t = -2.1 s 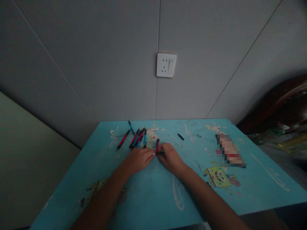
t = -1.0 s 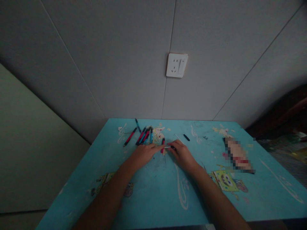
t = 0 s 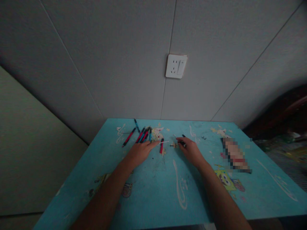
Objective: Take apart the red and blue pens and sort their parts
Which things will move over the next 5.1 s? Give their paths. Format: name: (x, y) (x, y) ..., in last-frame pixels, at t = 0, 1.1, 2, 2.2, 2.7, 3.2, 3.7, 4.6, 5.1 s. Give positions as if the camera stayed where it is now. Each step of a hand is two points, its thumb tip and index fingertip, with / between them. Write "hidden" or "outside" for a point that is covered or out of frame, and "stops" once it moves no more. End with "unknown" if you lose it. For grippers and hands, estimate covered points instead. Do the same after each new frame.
black pen grip section: (183, 144) (187, 142) (188, 136) stops
white ink refill: (164, 142) (171, 156) (171, 156) (170, 155) (171, 155) (171, 155) (175, 146) (180, 135) (180, 136)
left hand: (150, 148)/(159, 141) (162, 157)/(167, 155) (162, 156)/(167, 155) (162, 157)/(167, 155) (162, 156)/(167, 155) (161, 156)/(167, 154) (148, 140)/(151, 134) (160, 150)/(164, 147) (160, 151)/(164, 148)
right hand: (180, 144)/(176, 139) (188, 135)/(182, 136) (187, 137)/(190, 136) (179, 143)/(181, 144) (172, 144)/(172, 144) (176, 141)/(176, 143) (182, 139)/(182, 141) (182, 142)/(182, 143) (182, 141)/(184, 143)

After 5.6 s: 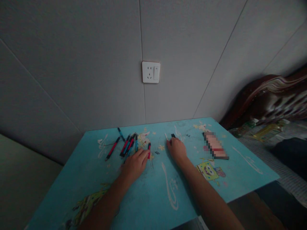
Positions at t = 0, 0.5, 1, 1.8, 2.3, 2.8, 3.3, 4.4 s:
white pen barrel with black top: hidden hidden hidden (157, 149) (158, 149) (153, 154) (141, 146) (132, 143)
left hand: (147, 157)/(151, 152) (144, 155)/(150, 148) (145, 155)/(149, 148) (156, 157)/(156, 159) (155, 156)/(157, 160) (153, 157)/(154, 157) (143, 148)/(138, 139) (134, 145)/(127, 136)
right hand: (169, 141)/(171, 143) (156, 151)/(156, 152) (164, 145)/(164, 146) (158, 149)/(157, 143) (162, 141)/(162, 140) (156, 150)/(155, 147) (148, 183)/(149, 179) (152, 153)/(149, 147)

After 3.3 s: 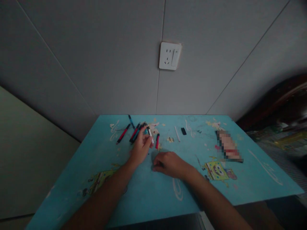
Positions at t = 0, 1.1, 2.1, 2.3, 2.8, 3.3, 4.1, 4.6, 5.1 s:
white pen barrel with black top: (151, 135) (142, 131) (143, 130) (145, 131) (150, 134) (155, 137) (161, 135) (161, 134) (159, 132)
red pen barrel with black top: (157, 141) (157, 140) (165, 139) stops
left hand: (152, 138)/(147, 128) (144, 133)/(137, 123) (144, 135)/(140, 124) (147, 137)/(145, 126) (151, 141)/(150, 128) (157, 144)/(159, 140) (165, 146)/(167, 141) (164, 144)/(166, 140) (162, 142)/(164, 139)
right hand: (154, 171)/(155, 167) (160, 143)/(158, 138) (164, 143)/(164, 137) (161, 141)/(161, 132) (155, 149)/(156, 150) (150, 171)/(150, 173) (200, 139)/(198, 139) (205, 143)/(204, 142) (208, 141)/(208, 143)

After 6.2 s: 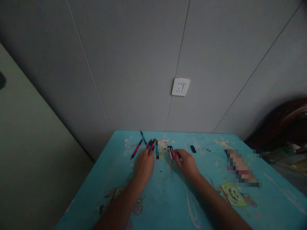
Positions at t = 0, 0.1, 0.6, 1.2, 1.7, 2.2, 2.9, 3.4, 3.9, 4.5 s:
blue pen: hidden hidden (168, 159) (169, 158) (171, 158) (168, 163) (167, 166) stops
black pen grip section: hidden hidden hidden hidden (179, 158) (174, 162) (170, 165) stops
left hand: (151, 156)/(152, 152) (150, 157)/(152, 153) (162, 165)/(168, 158) (157, 155)/(163, 155) (164, 160)/(165, 155) (163, 164)/(164, 166) (166, 169)/(164, 172) (166, 169)/(163, 171) (166, 170)/(163, 172) (167, 169)/(166, 169)
right hand: (177, 155)/(173, 154) (174, 156)/(170, 153) (181, 155)/(175, 152) (183, 155)/(178, 165) (183, 155)/(179, 166) (179, 161)/(177, 167) (175, 164)/(171, 165) (190, 151)/(187, 148) (217, 154)/(217, 156) (210, 147)/(209, 144)

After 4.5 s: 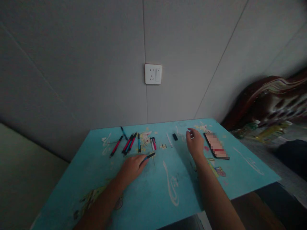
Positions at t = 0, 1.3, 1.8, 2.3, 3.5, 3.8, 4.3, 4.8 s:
black pen grip section: (151, 155) (154, 158) (153, 158) (152, 158) (154, 154) (156, 149) (161, 145) (162, 151)
left hand: (147, 160)/(147, 160) (147, 164)/(147, 162) (147, 165)/(146, 168) (147, 163)/(145, 165) (146, 161)/(148, 157) (143, 160)/(150, 151) stops
right hand: (187, 133)/(187, 130) (152, 161)/(151, 160) (151, 163)/(153, 163) (152, 160)/(151, 157) (153, 157)/(151, 155) (155, 153)/(153, 150) (162, 144)/(162, 145) (156, 152)/(156, 154)

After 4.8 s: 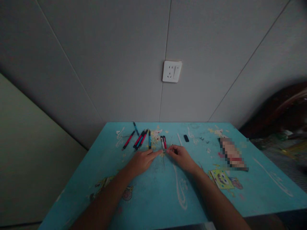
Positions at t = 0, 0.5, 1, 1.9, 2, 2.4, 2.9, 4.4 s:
black pen grip section: (174, 151) (186, 144) (189, 138) (194, 135) (196, 135) (192, 140) (189, 139) (189, 138)
right hand: (168, 151)/(167, 153) (182, 143)/(183, 144) (189, 140)/(186, 140) (200, 134)/(198, 132) (199, 134)/(198, 133) (193, 141)/(193, 139) (193, 141)/(192, 142) (175, 147)/(174, 146)

